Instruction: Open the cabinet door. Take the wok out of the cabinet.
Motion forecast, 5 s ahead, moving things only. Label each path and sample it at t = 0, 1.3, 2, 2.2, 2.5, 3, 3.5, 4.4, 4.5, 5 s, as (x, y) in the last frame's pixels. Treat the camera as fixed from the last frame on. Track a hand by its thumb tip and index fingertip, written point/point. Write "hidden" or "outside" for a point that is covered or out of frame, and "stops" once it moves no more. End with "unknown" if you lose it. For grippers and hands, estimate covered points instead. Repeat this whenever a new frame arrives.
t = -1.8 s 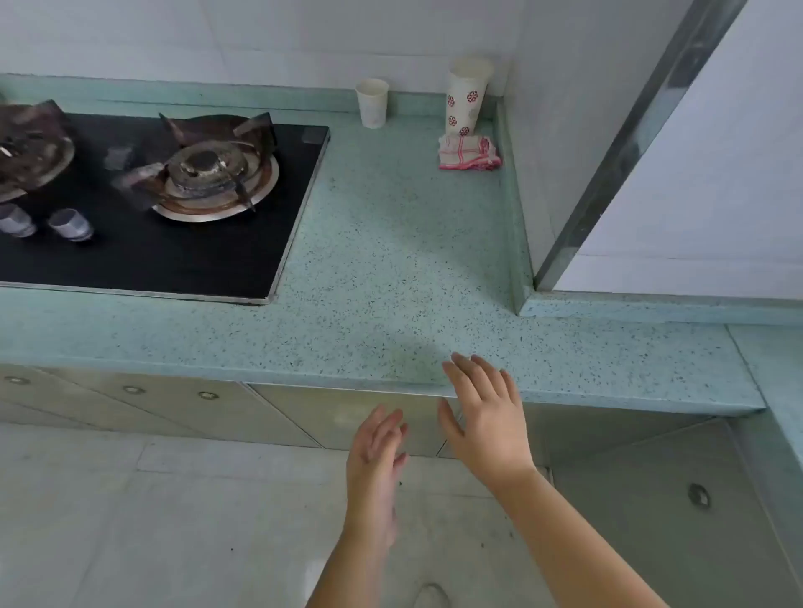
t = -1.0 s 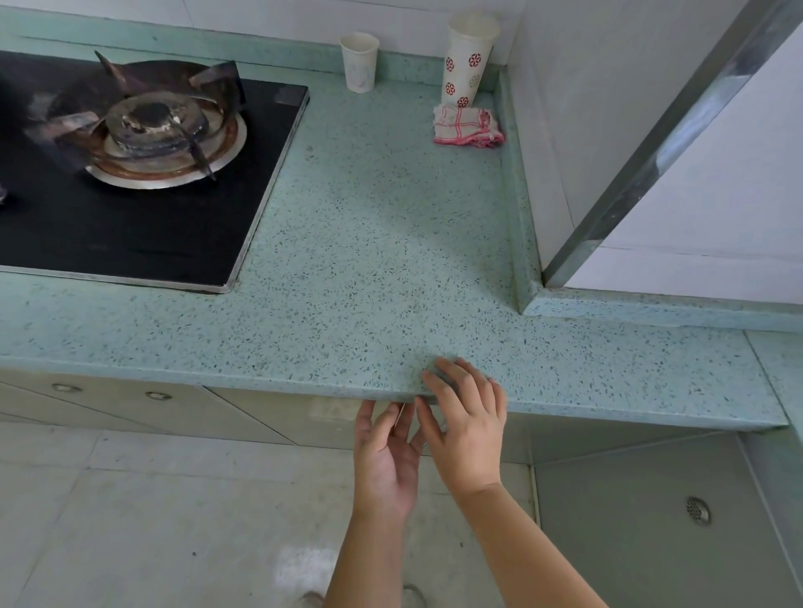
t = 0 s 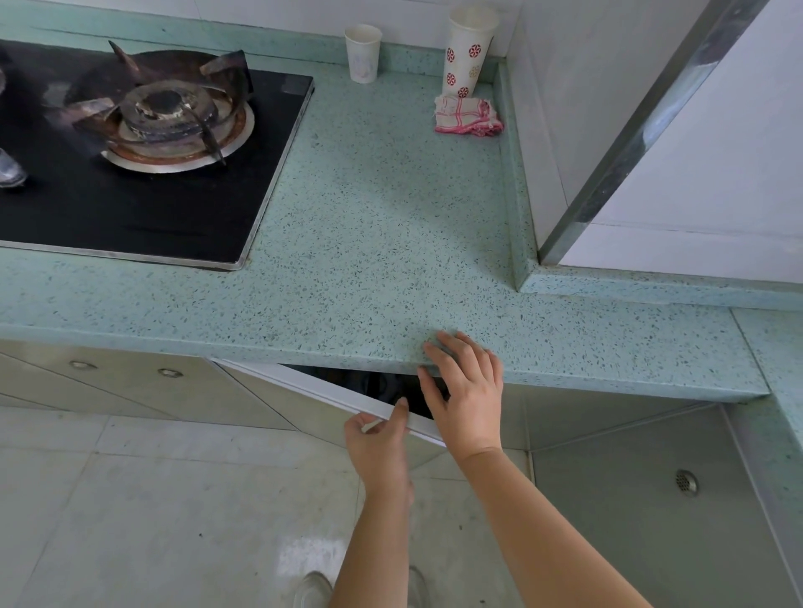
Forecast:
olive cabinet door with silver frame: (326, 409) (282, 463) (229, 473) (226, 471) (234, 418) stops
black wok with long handle: hidden (356, 364) (356, 364) (356, 364) (356, 364) (356, 364) (356, 364) (356, 364) (345, 394) (355, 397)
left hand: (403, 398)/(378, 413) (260, 571)/(229, 532) (146, 607)/(111, 571) (133, 593)/(86, 563) (174, 585)/(137, 536) (308, 470)/(299, 436) (337, 408)/(332, 387) (368, 387)/(362, 379) (372, 388)/(367, 380) (381, 391)/(371, 379)
right hand: (425, 368)/(429, 351) (406, 390)/(418, 354) (400, 388)/(417, 355) (400, 388)/(416, 356) (400, 390)/(418, 356) (373, 446)/(376, 422) (367, 399)/(374, 386) (368, 370)/(376, 368) (368, 371)/(370, 370) (368, 374)/(368, 377)

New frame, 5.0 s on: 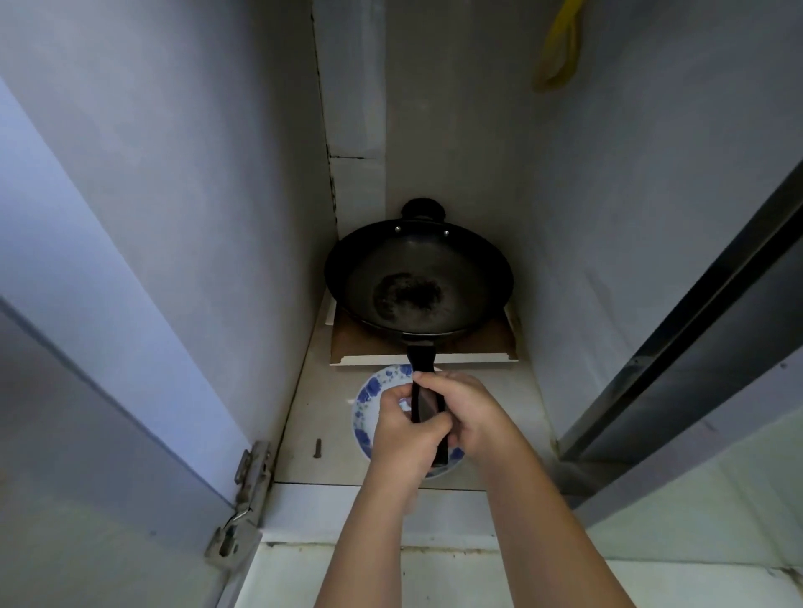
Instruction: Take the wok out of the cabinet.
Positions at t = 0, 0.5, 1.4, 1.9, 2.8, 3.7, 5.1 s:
black wok with long handle: (419, 281) (428, 278) (414, 280) (315, 150) hidden hidden hidden
left hand: (448, 411)/(419, 383) (447, 414)/(430, 381) (434, 430)/(423, 397) (450, 472)/(431, 421) unknown
right hand: (410, 374)/(410, 380) (399, 368)/(399, 378) (391, 381)/(390, 391) (390, 404)/(389, 416) unknown

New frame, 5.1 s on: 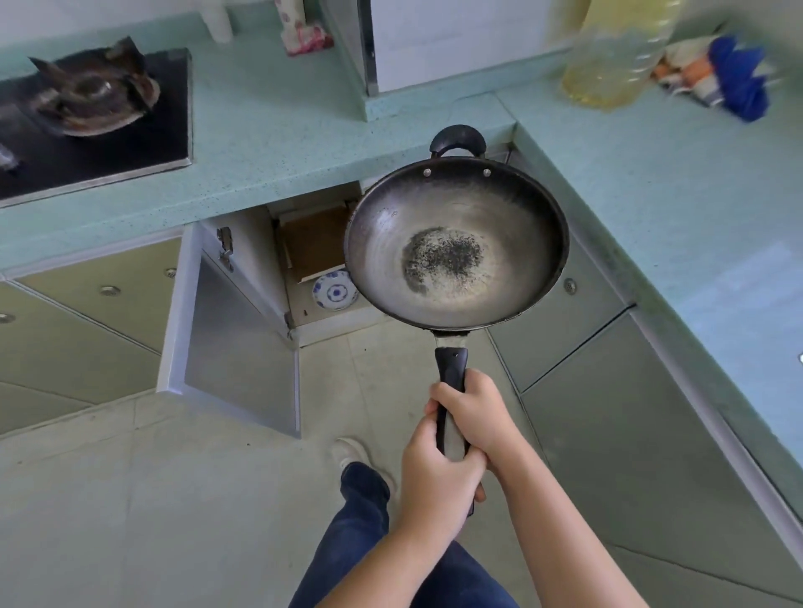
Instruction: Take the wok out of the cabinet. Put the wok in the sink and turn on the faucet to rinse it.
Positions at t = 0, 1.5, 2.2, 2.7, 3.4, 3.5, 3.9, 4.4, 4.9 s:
black wok with long handle: (455, 244) outside outside outside outside outside outside outside outside
left hand: (475, 448)/(465, 393) (702, 370)/(748, 334) outside outside outside outside outside outside outside
right hand: (434, 390)/(431, 400) (691, 295)/(690, 297) outside outside outside outside outside outside outside

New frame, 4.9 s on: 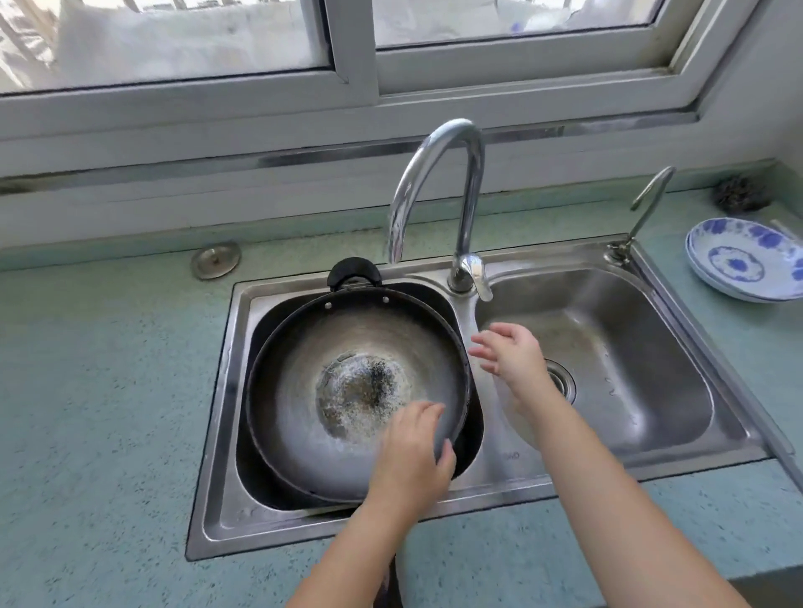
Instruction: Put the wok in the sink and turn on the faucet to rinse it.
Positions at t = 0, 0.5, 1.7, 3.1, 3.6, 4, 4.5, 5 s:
left hand: (443, 446)/(440, 411) (462, 442)/(472, 408) (396, 547)/(380, 497) outside/(370, 580) outside/(376, 575) outside/(361, 556) outside/(342, 562) outside/(350, 572)
right hand: (479, 334)/(486, 326) (477, 302)/(485, 297) (418, 479)/(421, 458) (351, 597)/(366, 584) (365, 590)/(370, 592) (367, 589)/(365, 607) (360, 600)/outside outside

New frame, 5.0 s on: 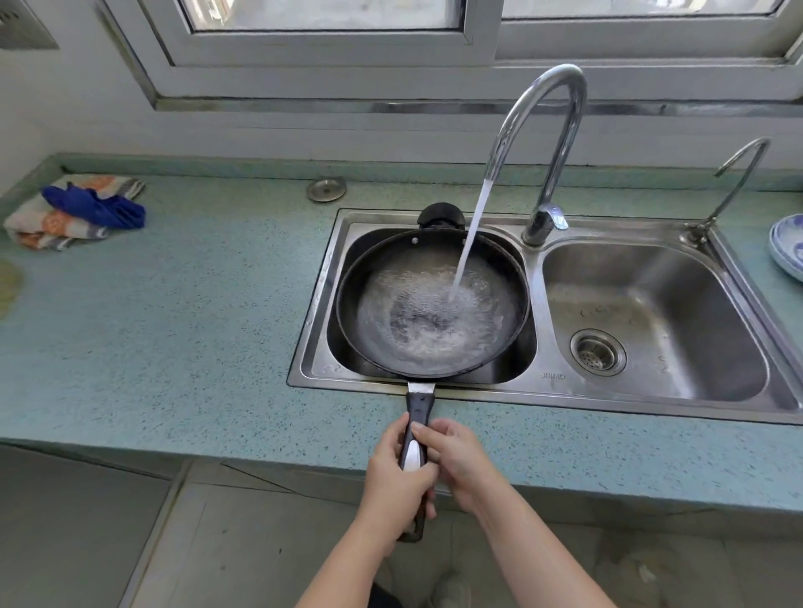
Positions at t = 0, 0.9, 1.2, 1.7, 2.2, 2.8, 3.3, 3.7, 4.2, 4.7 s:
black wok with long handle: (432, 303) (438, 299) (439, 297) (452, 283) (458, 276) (442, 279) (439, 263) stops
left hand: (427, 473)/(412, 413) (400, 454)/(397, 412) (390, 452)/(393, 415) (391, 462)/(398, 413) (432, 475)/(444, 428) (462, 478)/(444, 469) (451, 432)/(451, 424) (459, 455)/(451, 422) (445, 459)/(446, 443) (444, 458)/(446, 440)
right hand: (408, 428)/(412, 435) (387, 428)/(382, 422) (379, 428)/(377, 425) (385, 422)/(388, 419) (411, 423)/(421, 416) (421, 418)/(431, 412) (425, 390)/(432, 384) (429, 393)/(440, 388) (414, 388)/(429, 386) (416, 391)/(432, 389)

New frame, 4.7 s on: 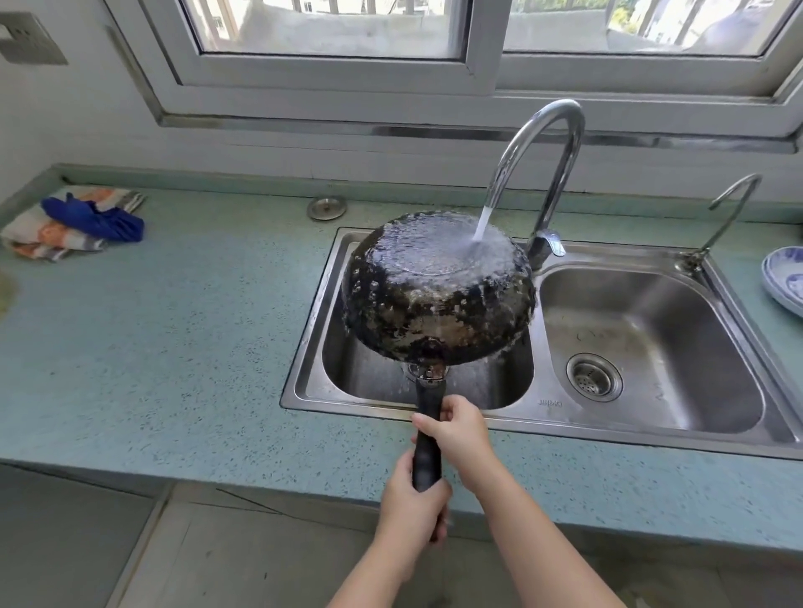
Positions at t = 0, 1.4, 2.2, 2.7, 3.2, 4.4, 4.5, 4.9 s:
black wok with long handle: (438, 288) (443, 290) (440, 291) (438, 291) (432, 285) (426, 298) (428, 299) (424, 308)
left hand: (439, 489)/(441, 469) (449, 492)/(443, 487) (441, 492)/(434, 483) (436, 494)/(435, 492) (427, 473)/(432, 465) (446, 464)/(429, 452) (444, 464)/(428, 454) (443, 477)/(423, 477)
right hand: (411, 417)/(428, 416) (423, 415)/(434, 416) (418, 418)/(428, 416) (411, 416)/(423, 417) (410, 408)/(413, 408) (427, 404)/(406, 409) (425, 406)/(409, 411) (413, 434)/(420, 419)

